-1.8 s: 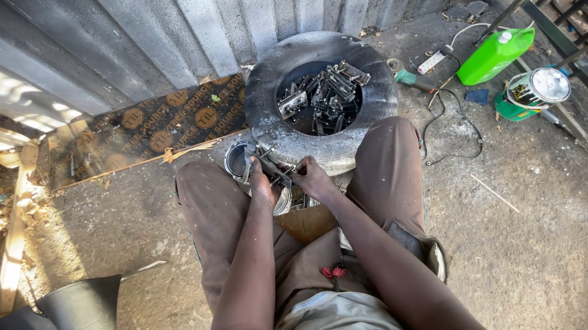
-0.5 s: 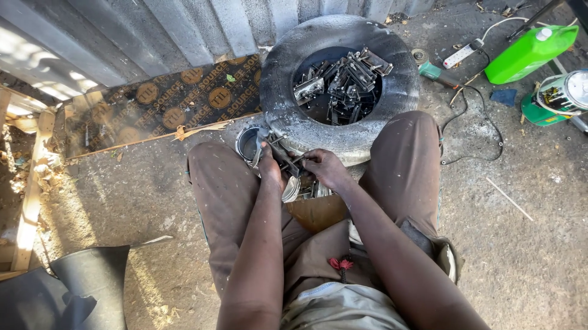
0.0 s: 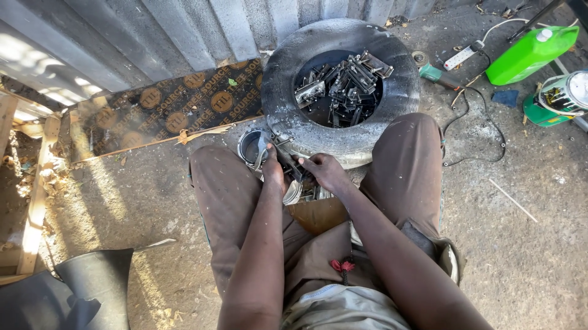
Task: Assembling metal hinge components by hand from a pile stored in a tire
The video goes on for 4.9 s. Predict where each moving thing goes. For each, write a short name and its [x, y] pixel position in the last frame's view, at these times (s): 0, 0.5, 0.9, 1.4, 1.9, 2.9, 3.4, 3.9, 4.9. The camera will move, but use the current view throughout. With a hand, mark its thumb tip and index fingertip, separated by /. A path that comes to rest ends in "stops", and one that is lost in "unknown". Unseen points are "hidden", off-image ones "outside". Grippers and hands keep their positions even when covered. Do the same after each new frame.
left hand: [268, 144]/[286, 152] [268, 143]/[285, 150] [266, 143]/[284, 150] [270, 141]/[285, 151] [267, 142]/[282, 150] [283, 138]/[293, 143] [303, 145]/[292, 148] [283, 140]/[285, 146] [285, 139]/[301, 151]
right hand: [302, 161]/[306, 166] [306, 171]/[305, 161] [302, 168]/[303, 161] [305, 165]/[304, 164] [304, 167]/[303, 161] [312, 157]/[315, 157] [297, 163]/[306, 157] [302, 172]/[303, 166] [316, 157]/[314, 145]

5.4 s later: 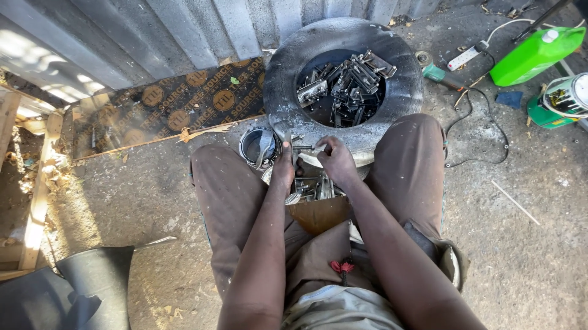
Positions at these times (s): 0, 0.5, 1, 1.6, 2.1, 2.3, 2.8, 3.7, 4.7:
metal hinge bracket with bolts: [293, 161] [304, 165] [302, 164] [301, 164] [306, 165] [301, 164] [300, 165] [301, 165] [310, 163]
left hand: [285, 141]/[300, 154] [296, 138]/[309, 144] [293, 142]/[305, 146] [288, 138]/[302, 144] [294, 142]/[296, 139] [291, 137]/[308, 145] [286, 139]/[301, 149] [293, 138]/[309, 148] [310, 150]/[310, 159]
right hand: [320, 158]/[314, 148] [326, 141]/[321, 148] [322, 144]/[313, 141] [319, 148]/[313, 141] [325, 142]/[316, 143] [323, 147]/[320, 141] [320, 147]/[322, 144] [325, 156]/[327, 149] [322, 149]/[327, 153]

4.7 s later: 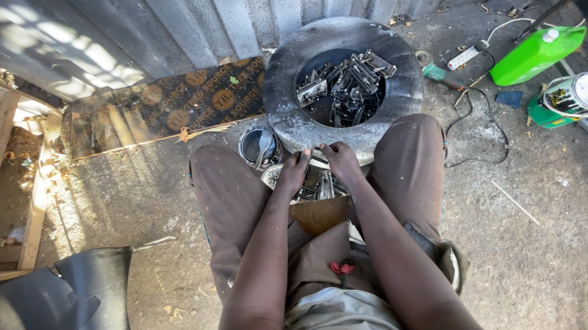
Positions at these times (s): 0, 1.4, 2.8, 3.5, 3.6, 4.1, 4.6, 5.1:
metal hinge bracket with bolts: [309, 162] [308, 160] [309, 160] [310, 159] [311, 159] [311, 154] [311, 153] [306, 148]
right hand: [321, 148]/[325, 152] [323, 145]/[325, 150] [322, 152]/[324, 145] [324, 144]/[325, 153] [328, 145]/[327, 158] [320, 150]/[329, 143] [328, 154]/[330, 147] [333, 143]/[331, 146]

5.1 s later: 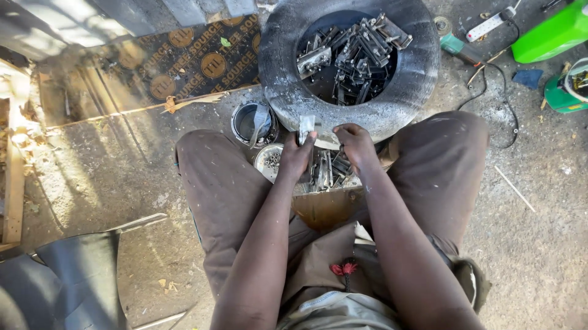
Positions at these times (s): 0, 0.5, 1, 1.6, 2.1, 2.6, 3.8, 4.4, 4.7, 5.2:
metal hinge bracket with bolts: [306, 134] [324, 154] hidden hidden hidden hidden hidden hidden hidden hidden
metal hinge bracket with bolts: hidden hidden hidden hidden [341, 94] [325, 45] [291, 25] [282, 23] stops
left hand: [314, 135]/[304, 135] [336, 150]/[333, 159] [289, 72]/[282, 77] [287, 42]/[282, 47] [292, 42]/[286, 45] [297, 24]/[296, 38] outside/[288, 15] outside/[290, 8] outside/[290, 10] outside/[295, 11]
right hand: [336, 129]/[334, 132] [344, 164]/[344, 166] [289, 159]/[288, 159] [275, 151]/[278, 147] [338, 105]/[346, 104] [334, 58]/[338, 55] outside/[316, 10] outside/[311, 2] outside outside

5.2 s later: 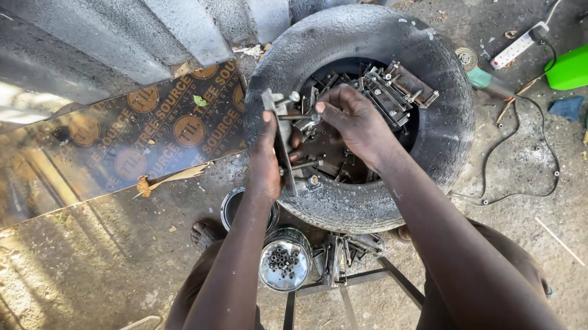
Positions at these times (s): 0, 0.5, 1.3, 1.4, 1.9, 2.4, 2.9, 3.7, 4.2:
metal hinge bracket with bolts: [282, 142] [285, 143] [289, 140] [292, 142] [294, 144] [290, 143] [288, 141] [264, 132] [253, 135]
small steel nut: [321, 163] [323, 164] [324, 158] [326, 161] [325, 166] [323, 164] [321, 161] [297, 141] [287, 130]
left hand: [266, 117]/[298, 117] [272, 117]/[300, 116] [260, 118]/[297, 113] [261, 122]/[297, 117] [269, 113]/[304, 117] [266, 114]/[301, 116] [262, 116]/[298, 113] [227, 116]/[270, 114] [220, 128]/[249, 108]
right hand: [319, 106]/[321, 105] [316, 117]/[319, 122] [326, 117]/[321, 104] [325, 110]/[324, 112] [320, 109]/[324, 123] [315, 114]/[317, 127] [316, 119]/[316, 112] [297, 136]/[293, 129] [294, 139]/[292, 120]

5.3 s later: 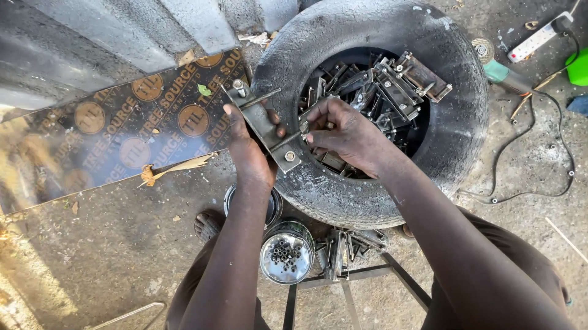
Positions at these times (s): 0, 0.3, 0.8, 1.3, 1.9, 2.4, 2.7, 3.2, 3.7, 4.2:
metal hinge bracket with bolts: [263, 126] [266, 127] [267, 127] [266, 127] [266, 126] [268, 127] [262, 126] [251, 132] [257, 138] [246, 134]
left hand: [225, 111]/[265, 100] [229, 110]/[268, 101] [232, 106]/[271, 102] [229, 105]/[270, 101] [229, 103]/[272, 108] [230, 103]/[274, 113] [225, 106]/[264, 103] [223, 112]/[249, 113] [228, 116]/[255, 123] [218, 116]/[246, 121]
right hand: [307, 136]/[313, 123] [308, 137]/[304, 131] [305, 134]/[304, 129] [305, 133]/[308, 141] [306, 137]/[301, 129] [306, 135]/[304, 133] [317, 136]/[315, 129] [294, 155]/[305, 153] [286, 161]/[301, 147] [294, 149]/[306, 142]

